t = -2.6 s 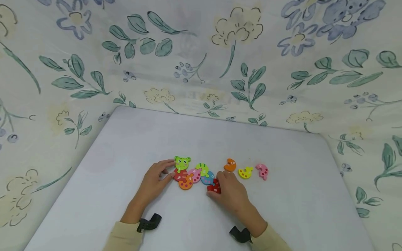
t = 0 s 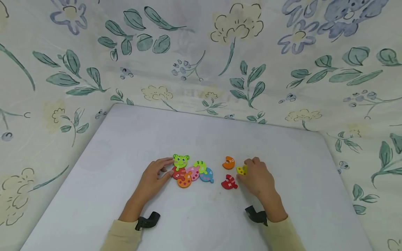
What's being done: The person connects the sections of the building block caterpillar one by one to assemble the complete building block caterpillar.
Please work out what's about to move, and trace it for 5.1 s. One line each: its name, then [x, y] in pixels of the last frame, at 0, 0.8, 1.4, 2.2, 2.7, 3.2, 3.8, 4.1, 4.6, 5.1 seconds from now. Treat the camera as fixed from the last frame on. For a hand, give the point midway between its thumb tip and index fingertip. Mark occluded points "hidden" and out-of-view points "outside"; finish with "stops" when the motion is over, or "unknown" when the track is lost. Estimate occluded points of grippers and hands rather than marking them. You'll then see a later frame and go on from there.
dark red caterpillar block: [229, 183] [227, 183] [225, 183] [221, 176] [220, 177] [221, 177] [221, 177] [221, 177] [220, 178] [215, 181]
yellow caterpillar block: [242, 170] [214, 182] [212, 184] [212, 184] [212, 184] [212, 184] [212, 184] [212, 184] [211, 186] [207, 189]
pink caterpillar block: [261, 170] [261, 170] [261, 170] [261, 170] [261, 170] [261, 169] [249, 168] [234, 170] [227, 172] [222, 174]
right hand: [237, 172] [208, 184] [215, 182] [215, 179] [215, 180] [255, 168] [244, 170] [230, 174] [224, 176] [218, 176]

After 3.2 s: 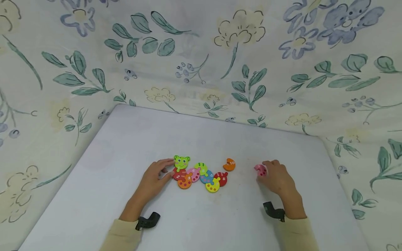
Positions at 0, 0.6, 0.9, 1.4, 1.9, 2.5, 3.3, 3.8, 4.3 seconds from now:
pink caterpillar block: [261, 171] [249, 170] [235, 172] [228, 173] [223, 175] stops
orange caterpillar tail block: [229, 165] [229, 165] [229, 165] [228, 162] [228, 163] [228, 163] [229, 164] [233, 181] [231, 184]
right hand: [256, 170] [244, 172] [231, 175] [225, 177] [219, 177] [217, 180] [225, 165] [226, 183] [225, 185]

